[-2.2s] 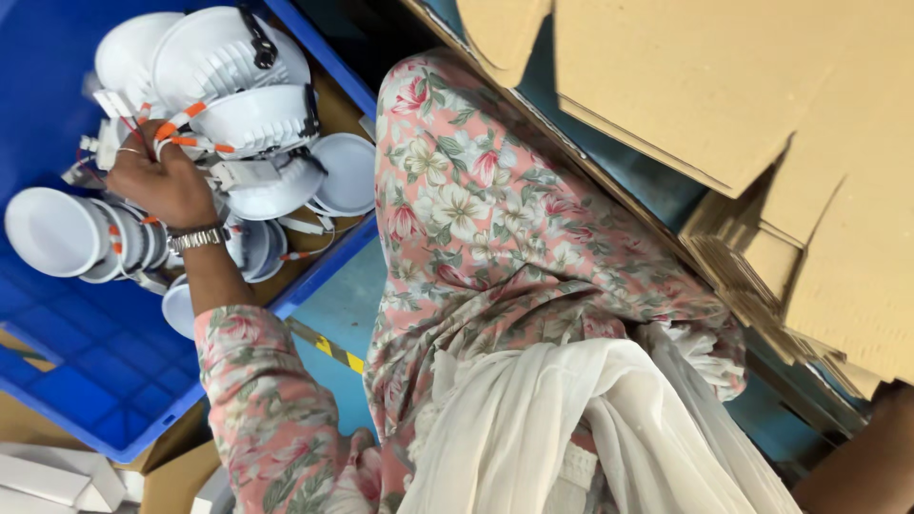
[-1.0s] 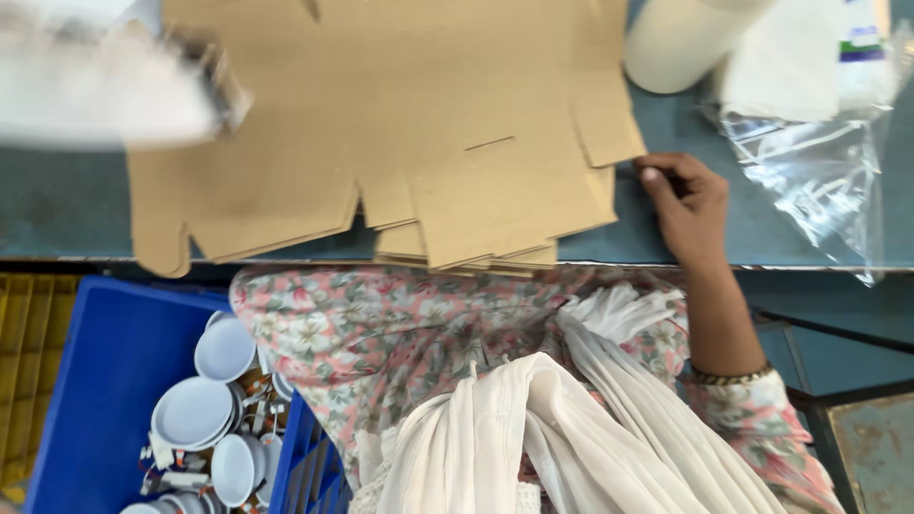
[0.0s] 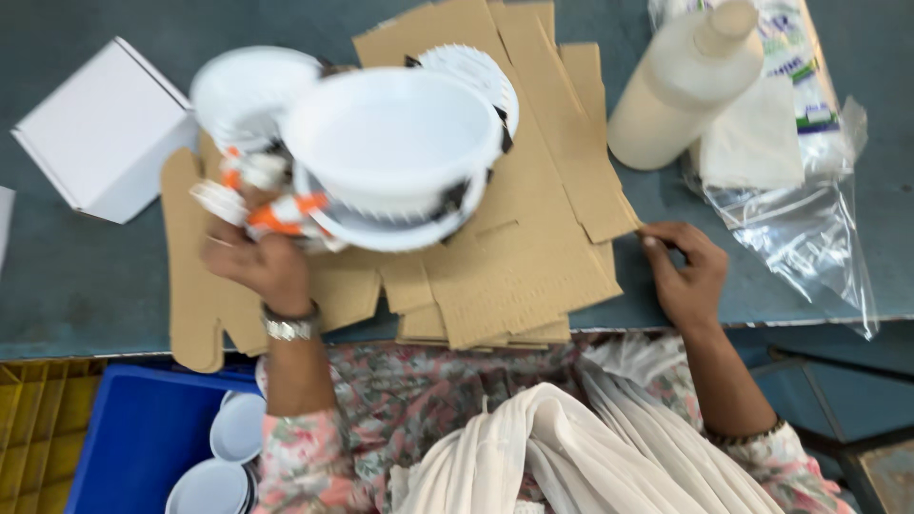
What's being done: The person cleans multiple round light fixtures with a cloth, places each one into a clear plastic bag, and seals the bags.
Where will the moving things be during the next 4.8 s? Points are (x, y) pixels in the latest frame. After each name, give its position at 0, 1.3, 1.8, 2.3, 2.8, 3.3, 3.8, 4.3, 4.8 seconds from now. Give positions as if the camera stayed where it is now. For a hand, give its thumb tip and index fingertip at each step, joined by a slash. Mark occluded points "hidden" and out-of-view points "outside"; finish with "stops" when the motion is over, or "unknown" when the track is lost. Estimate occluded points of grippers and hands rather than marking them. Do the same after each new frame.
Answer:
bunch of white round light fixtures with wires: (357, 143) (413, 83) stops
white round light fixture: (393, 140) (476, 226) (496, 250) (494, 255) (502, 247) (499, 256) (505, 245) (494, 248) (491, 252)
white round light fixture: (393, 214) (481, 147) stops
white cleaning cloth: (751, 136) (751, 136) (662, 181) (571, 227) (480, 274) (517, 234) (513, 292) (577, 269) (560, 256)
left hand: (257, 206)/(249, 185) (429, 231)/(405, 193) (460, 259)/(435, 206) (463, 278)/(429, 203) (415, 233)/(454, 196) (441, 224)/(457, 193) (443, 218)/(461, 188) (433, 222)/(452, 187) (418, 230)/(449, 193)
right hand: (650, 237)/(646, 229) (663, 179)/(687, 147) unknown

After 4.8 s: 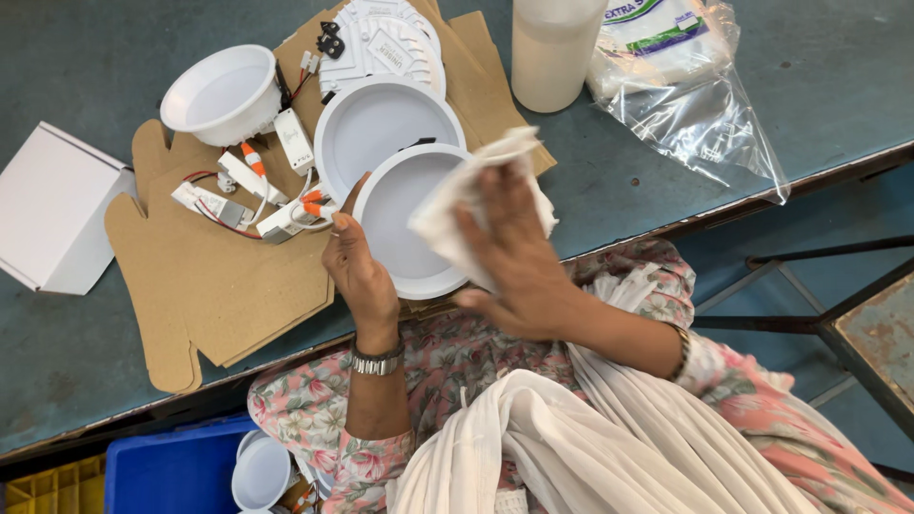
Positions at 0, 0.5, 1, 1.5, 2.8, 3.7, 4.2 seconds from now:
white round light fixture: (420, 221) (425, 218) (425, 239) (429, 218) stops
white cleaning cloth: (478, 204) (415, 234) (431, 176) (429, 264) (518, 177) (509, 161) (523, 239)
left hand: (337, 217)/(368, 179) (304, 246)/(371, 179) (358, 227)/(368, 187) (336, 224)/(367, 189) (365, 195)/(373, 181) (379, 191)/(378, 178) (373, 193)/(378, 173)
right hand: (464, 291)/(481, 190) (422, 304)/(379, 266) (410, 237)/(395, 171) (441, 307)/(416, 281) (528, 201)/(500, 198) (519, 169)/(485, 166) (520, 278)/(486, 262)

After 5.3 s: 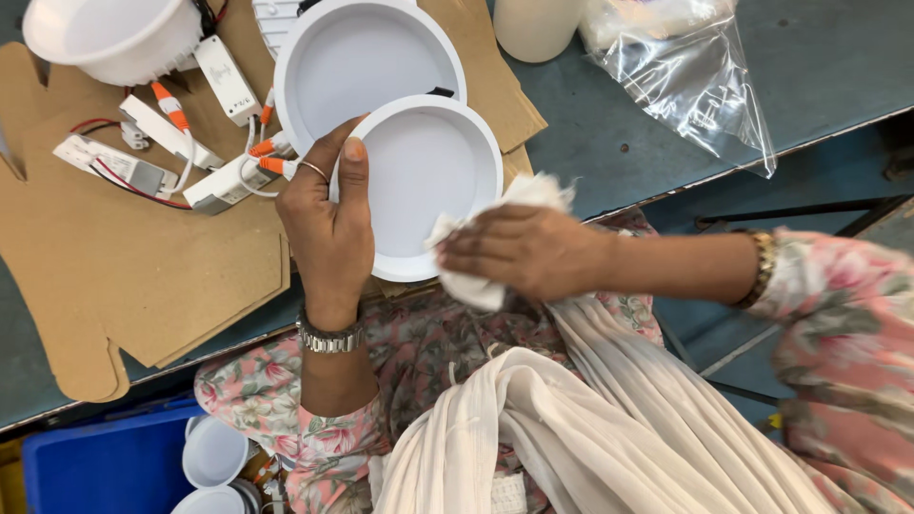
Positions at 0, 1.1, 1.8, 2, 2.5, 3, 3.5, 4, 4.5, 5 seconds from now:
white round light fixture: (416, 187) (420, 162) (416, 180) (415, 179) (417, 176) (423, 178) (419, 164) stops
white cleaning cloth: (493, 240) (429, 203) (520, 204) (562, 165) (415, 249) (421, 214) (581, 118) (611, 172) (607, 175) (597, 174)
left hand: (357, 143)/(363, 122) (333, 138)/(350, 112) (327, 140)/(348, 120) (324, 140)/(348, 123) (330, 137)/(350, 119) (339, 137)/(355, 116) (504, 213)/(478, 176) (601, 209)/(585, 154) (584, 189)/(594, 199) (569, 183)/(589, 182)
right hand: (492, 270)/(440, 261) (436, 243)/(374, 218) (526, 219)/(504, 210) (568, 167)/(563, 116) (434, 285)/(394, 220) (447, 249)/(411, 183) (590, 169)/(574, 136) (605, 215)/(601, 173) (646, 207)/(665, 168) (748, 160)/(739, 93)

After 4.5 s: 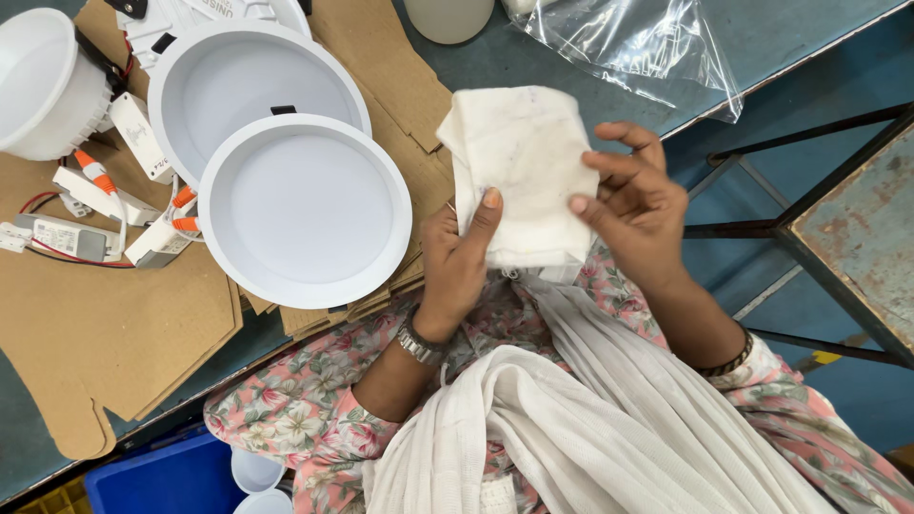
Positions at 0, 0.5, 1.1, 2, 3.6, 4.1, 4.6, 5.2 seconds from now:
white cleaning cloth: (521, 178) (510, 179) (515, 183) (535, 197) hidden hidden hidden outside
translucent plastic bottle: (448, 19) (448, 19) (448, 19) (448, 19) (448, 19) outside outside outside
left hand: (496, 199)/(515, 204) (481, 195)/(506, 187) (457, 183)/(503, 172) (519, 214)/(510, 214) (233, 329)/(192, 310) (167, 340)/(142, 336) (221, 293)/(196, 283) (224, 323)/(193, 297)
right hand: (570, 204)/(580, 160) (647, 149)/(634, 74) (567, 225)/(559, 200) (569, 203)/(559, 163) unknown

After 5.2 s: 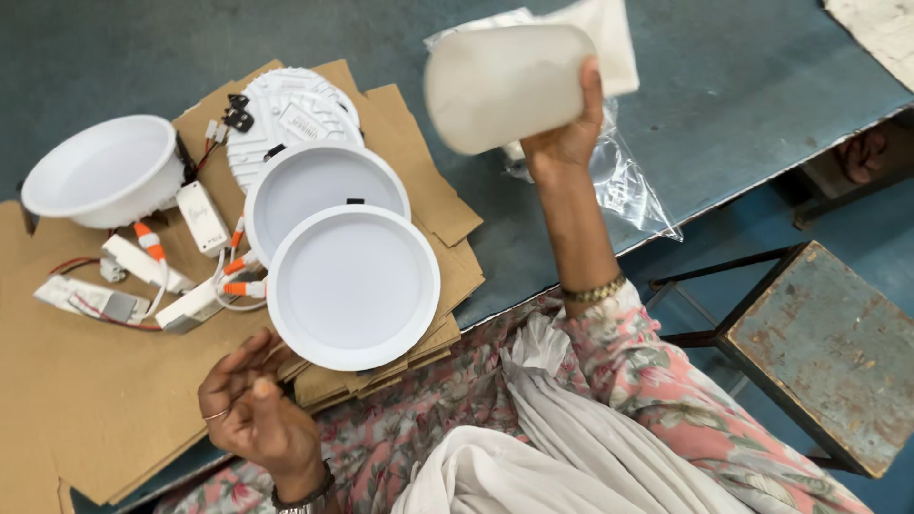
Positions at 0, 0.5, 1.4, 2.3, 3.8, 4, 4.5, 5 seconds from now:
white round light fixture: (353, 287) (363, 281) (348, 283) (355, 280) (90, 409) (99, 416) stops
white round light fixture: (326, 193) (326, 193) (326, 193) (326, 193) (326, 193) (326, 193) (364, 196) (358, 199)
white cleaning cloth: (607, 46) (542, 121) (424, 258) (360, 341) (434, 128) (348, 171) (367, 182) (407, 244)
translucent plastic bottle: (514, 86) (495, 89) (459, 95) stops
left hand: (262, 372)/(235, 347) (318, 311)/(282, 278) (285, 302)/(281, 265) (270, 302)/(284, 270) (8, 381)/(3, 361) (47, 358)/outside (332, 235)/(291, 185) (281, 192)/(293, 153)

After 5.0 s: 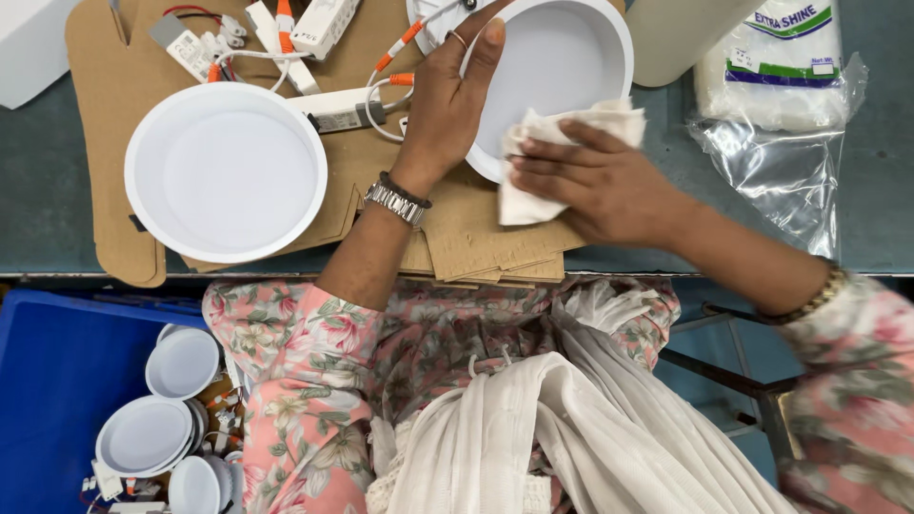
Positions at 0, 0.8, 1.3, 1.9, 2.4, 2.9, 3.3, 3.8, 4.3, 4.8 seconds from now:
white round light fixture: (543, 86) (548, 96) (545, 98) (546, 101) (551, 96) (547, 95) (556, 91) (550, 98) (473, 109) (520, 109)
white cleaning cloth: (564, 157) (550, 134) (560, 71) (582, 154) (612, 123) (526, 64) (490, 179) (514, 103) (618, 109) (642, 110)
left hand: (493, 38)/(508, 3) (509, 38)/(524, 15) (499, 44)/(511, 14) (495, 47)/(504, 21) (493, 49)/(507, 20) (485, 52)/(499, 23) (489, 52)/(505, 27) (461, 65)/(496, 28) (437, 53)/(435, 47) (487, 116)/(459, 70)
right hand: (556, 208)/(518, 173) (543, 205)/(510, 164) (547, 125)/(543, 51) (593, 181)/(575, 163) (602, 155)/(589, 115) (564, 92)/(563, 59) (522, 190)/(521, 165) (486, 189)/(497, 92) (637, 145)/(664, 96) (704, 200)/(750, 157)

